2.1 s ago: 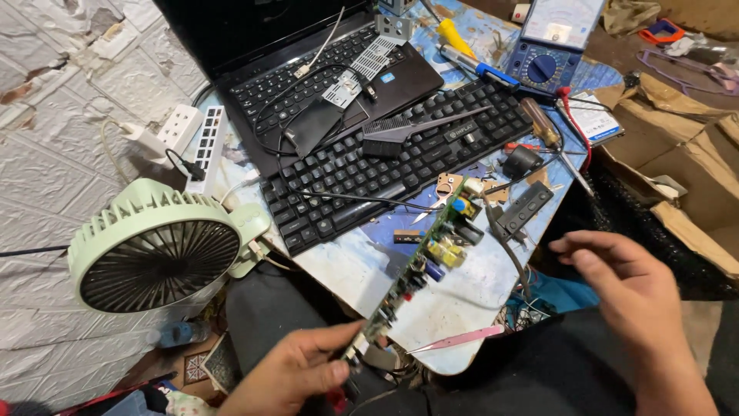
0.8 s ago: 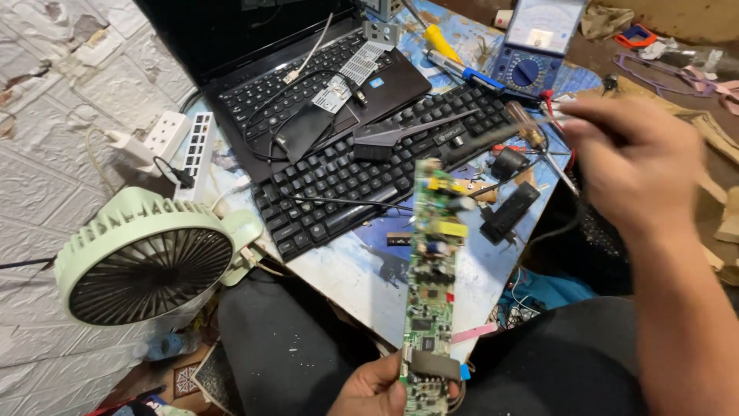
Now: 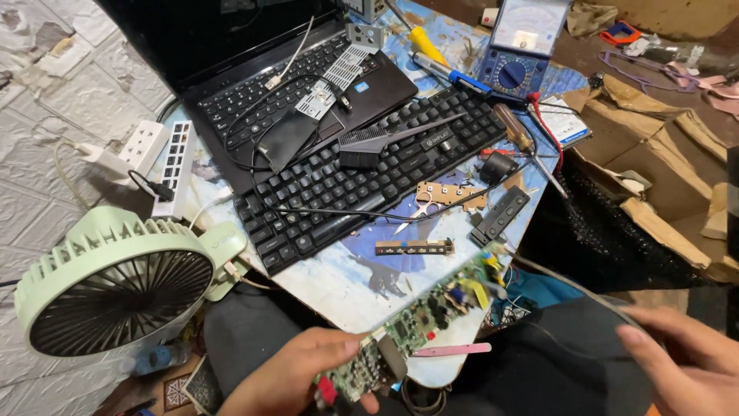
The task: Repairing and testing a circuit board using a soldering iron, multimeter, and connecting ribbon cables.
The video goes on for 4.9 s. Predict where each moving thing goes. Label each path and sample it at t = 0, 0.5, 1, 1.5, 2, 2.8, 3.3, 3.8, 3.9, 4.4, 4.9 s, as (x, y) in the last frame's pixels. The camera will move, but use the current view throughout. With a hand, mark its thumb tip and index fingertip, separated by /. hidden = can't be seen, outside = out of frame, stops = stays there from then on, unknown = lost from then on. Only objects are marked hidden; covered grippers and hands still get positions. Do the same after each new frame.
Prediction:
long green circuit board: (413, 327) (417, 304) (422, 301) (406, 305) (455, 286) stops
narrow brown button board with blue tape: (413, 247) (413, 247) (413, 247) (409, 247) (405, 244) (332, 272) (316, 280) (326, 261) (329, 263) (346, 264) (346, 262)
flat grey ribbon cable: (391, 357) (381, 315) (377, 310) (374, 317) (372, 317) (372, 317) (371, 306) (368, 304) (367, 303) (387, 302) (377, 292)
black power cord: (589, 295) (610, 285) (562, 294) stops
left hand: (357, 335)/(390, 353) (336, 325)/(335, 291) (348, 346)/(376, 313) (361, 321)/(373, 290) (363, 302)/(355, 266) (342, 284)/(345, 243) (317, 289)/(327, 274) (335, 291)/(346, 279) (339, 295)/(350, 284) (363, 304)/(366, 276) (353, 295)/(356, 274)
right hand: (623, 326)/(623, 312) (651, 310)/(653, 297) (651, 321)/(649, 293) (442, 258)/(441, 236) (436, 261)/(443, 256) (397, 316)/(397, 306) (360, 345)/(367, 327) (387, 299)/(372, 303) (384, 296)/(371, 303) (388, 305)/(379, 292) (379, 299)/(366, 294)

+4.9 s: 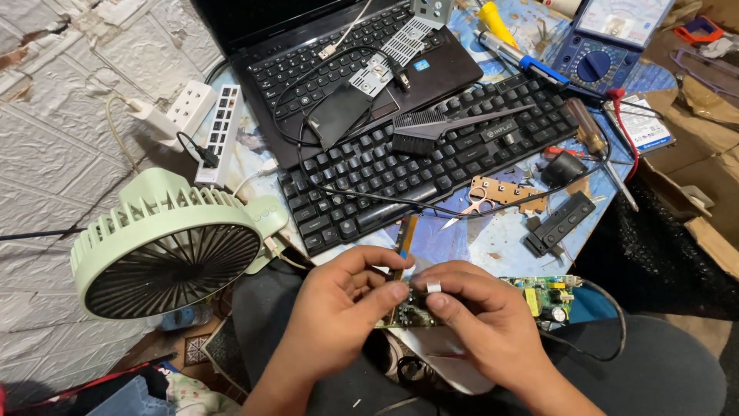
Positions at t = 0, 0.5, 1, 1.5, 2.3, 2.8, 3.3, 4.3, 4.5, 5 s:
narrow brown button board with blue tape: (402, 254) (401, 256) (404, 246) (396, 248) (404, 258) (410, 258) (416, 260) stops
flat grey ribbon cable: (433, 290) (423, 281) (419, 275) (408, 272) (414, 290) stops
left hand: (405, 289)/(409, 267) (391, 272)/(399, 241) (386, 271)/(408, 258) (386, 276)/(399, 257) (389, 281)/(408, 253) (395, 280)/(412, 253) stops
right hand: (433, 298)/(417, 290) (428, 285)/(414, 298) (428, 278)/(409, 288) (423, 289)/(418, 296) (418, 292)/(418, 277) (425, 291)/(429, 266) stops

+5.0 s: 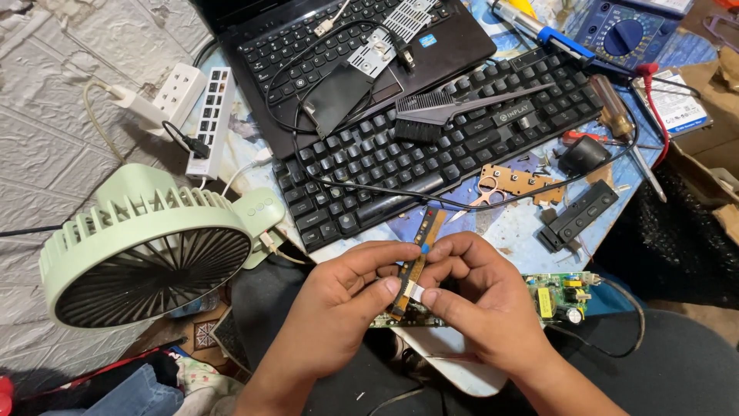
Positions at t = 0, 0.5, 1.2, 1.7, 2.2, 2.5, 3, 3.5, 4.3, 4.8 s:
left hand: (400, 284)/(419, 255) (399, 291)/(412, 280) (405, 288)/(408, 294) (409, 292)/(415, 305) (398, 289)/(415, 281) (403, 290)/(418, 274) stops
right hand: (426, 291)/(432, 260) (432, 293)/(440, 259) (423, 295)/(427, 282) (424, 298)/(423, 298) (425, 297)/(426, 307) (421, 297)/(424, 311) stops

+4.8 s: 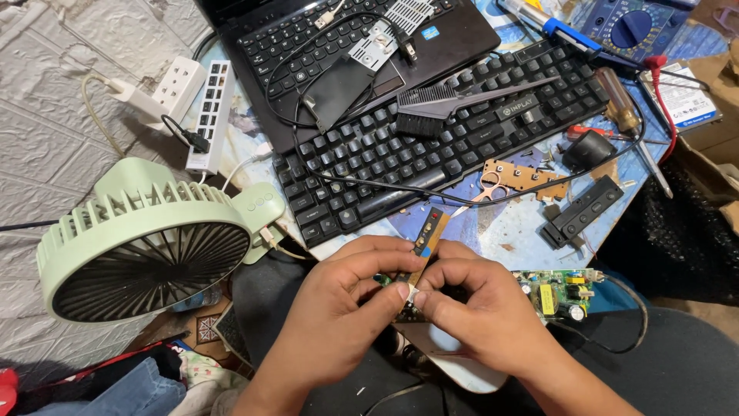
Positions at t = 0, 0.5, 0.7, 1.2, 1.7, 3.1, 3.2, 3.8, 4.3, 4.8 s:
right hand: (416, 293)/(423, 309) (416, 296)/(420, 304) (416, 296)/(419, 305) (416, 296)/(416, 306) (416, 297)/(413, 302) stops

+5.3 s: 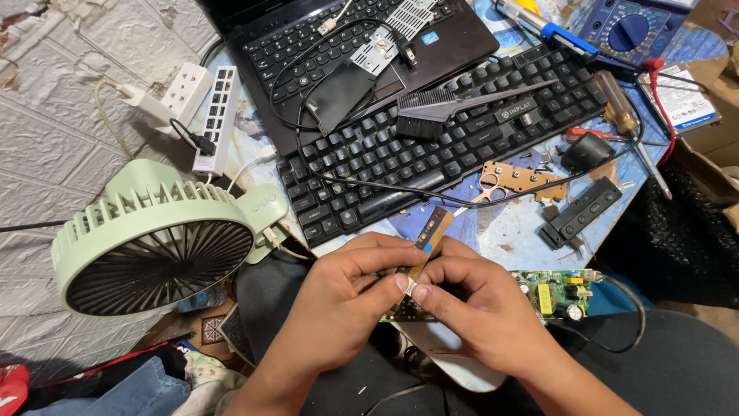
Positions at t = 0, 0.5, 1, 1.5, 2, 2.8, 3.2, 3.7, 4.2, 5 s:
flat grey ribbon cable: (412, 288) (414, 285) (415, 282) (415, 281) (414, 281) (415, 277) (415, 279) (420, 276) stops
left hand: (408, 280)/(424, 260) (411, 280)/(427, 258) (413, 278)/(428, 258) (412, 277)/(427, 254) (410, 279)/(426, 259) (410, 276)/(428, 253) (400, 270)/(407, 222) (406, 274)/(414, 240) (411, 273)/(418, 237) (411, 277)/(420, 242)
right hand: (416, 290)/(414, 296) (417, 287)/(416, 295) (417, 284)/(422, 295) (414, 281)/(421, 298) (415, 284)/(423, 296) (415, 281)/(418, 292) (418, 280)/(422, 289) (423, 277)/(425, 287) stops

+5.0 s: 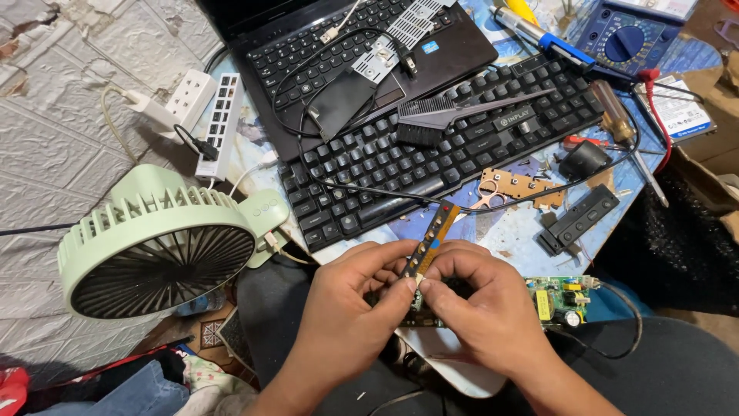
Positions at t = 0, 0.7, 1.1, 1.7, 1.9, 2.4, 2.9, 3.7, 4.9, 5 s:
left hand: (410, 282)/(420, 248) (412, 280)/(419, 246) (411, 281)/(417, 247) (409, 280)/(415, 244) (412, 278)/(414, 242) (412, 280)/(418, 241) (413, 283)/(416, 244) (410, 284)/(415, 244) (407, 278)/(410, 236) (407, 275)/(412, 238)

